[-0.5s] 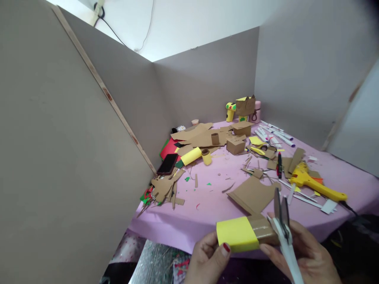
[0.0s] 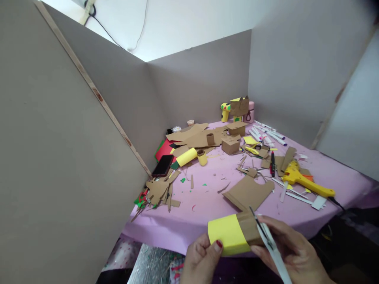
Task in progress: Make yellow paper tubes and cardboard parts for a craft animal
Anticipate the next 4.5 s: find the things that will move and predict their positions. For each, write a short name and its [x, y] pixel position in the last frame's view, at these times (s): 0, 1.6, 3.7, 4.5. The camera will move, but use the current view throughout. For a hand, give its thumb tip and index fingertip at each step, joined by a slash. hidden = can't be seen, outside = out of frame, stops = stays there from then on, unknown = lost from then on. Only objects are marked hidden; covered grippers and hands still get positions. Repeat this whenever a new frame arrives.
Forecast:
wide yellow-covered cardboard tube: [229, 235] [203, 222] [210, 225] [214, 225]
white-handled scissors: [266, 237] hidden [252, 247] [251, 241]
left hand: [224, 241]/[230, 230] [195, 228]/[195, 217] [205, 226]/[203, 216] [207, 228]/[207, 217]

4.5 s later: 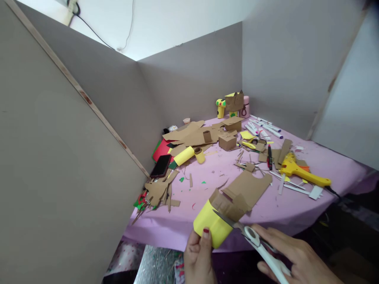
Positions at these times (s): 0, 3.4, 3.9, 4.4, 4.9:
wide yellow-covered cardboard tube: [214, 223] [220, 226] [211, 223] [190, 216] [218, 223]
white-handled scissors: [251, 236] [262, 246] [269, 237] [274, 230] [244, 188]
curled cardboard strip: hidden [238, 215] [231, 214] [208, 202] [241, 218]
left hand: [207, 227]/[206, 216] [212, 232]/[210, 215] [203, 228]/[204, 215] [191, 222]/[188, 212] [214, 237]/[220, 236]
right hand: [260, 262]/[245, 230] [273, 276]/[253, 239] unknown

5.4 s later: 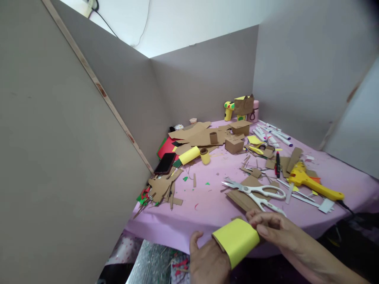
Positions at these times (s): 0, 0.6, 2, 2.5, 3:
wide yellow-covered cardboard tube: [236, 241] [241, 243] [235, 228] [234, 229] [230, 231]
curled cardboard strip: hidden hidden [263, 231] [263, 228] [255, 224]
left hand: [231, 251]/[228, 244] [238, 255]/[244, 254] [231, 239]/[234, 228] [233, 246]/[236, 249] [221, 235]/[224, 241]
right hand: [255, 228]/[250, 228] [258, 237]/[262, 250] [248, 235]/[243, 243] [247, 234]/[252, 245] [254, 202]/[246, 215]

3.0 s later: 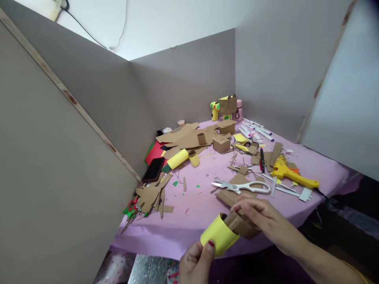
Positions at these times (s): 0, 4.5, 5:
wide yellow-covered cardboard tube: [220, 235] [211, 238] [213, 239]
curled cardboard strip: [242, 225] [230, 215] [235, 219]
left hand: [211, 242]/[215, 247] [205, 240]/[205, 237] [204, 241]/[206, 238]

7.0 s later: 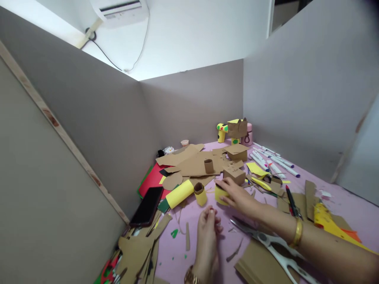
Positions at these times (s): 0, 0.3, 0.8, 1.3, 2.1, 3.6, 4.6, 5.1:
wide yellow-covered cardboard tube: [222, 193] [224, 195] [230, 196] [226, 194] [225, 195] [227, 216] [251, 250] [248, 242]
left hand: [212, 209]/[213, 208] [209, 210]/[206, 203] [239, 202]/[230, 180] [239, 199]/[230, 173] [234, 197]/[230, 176] [214, 211]/[217, 209] [245, 252]/[242, 238] [229, 236]/[236, 236]
right hand: [224, 199]/[213, 184] [227, 206]/[219, 180] [251, 206]/[242, 189] [254, 212]/[242, 195] [254, 214]/[242, 204] [243, 222]/[242, 225] [265, 273]/[276, 277] [264, 247]/[265, 260]

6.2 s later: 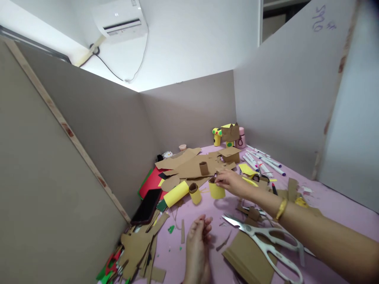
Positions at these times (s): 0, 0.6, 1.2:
left hand: [204, 219]/[203, 217] [208, 222]/[205, 221] [220, 197]/[204, 183]
right hand: [214, 185]/[212, 182] [223, 173]/[222, 168] [225, 167]/[225, 161]

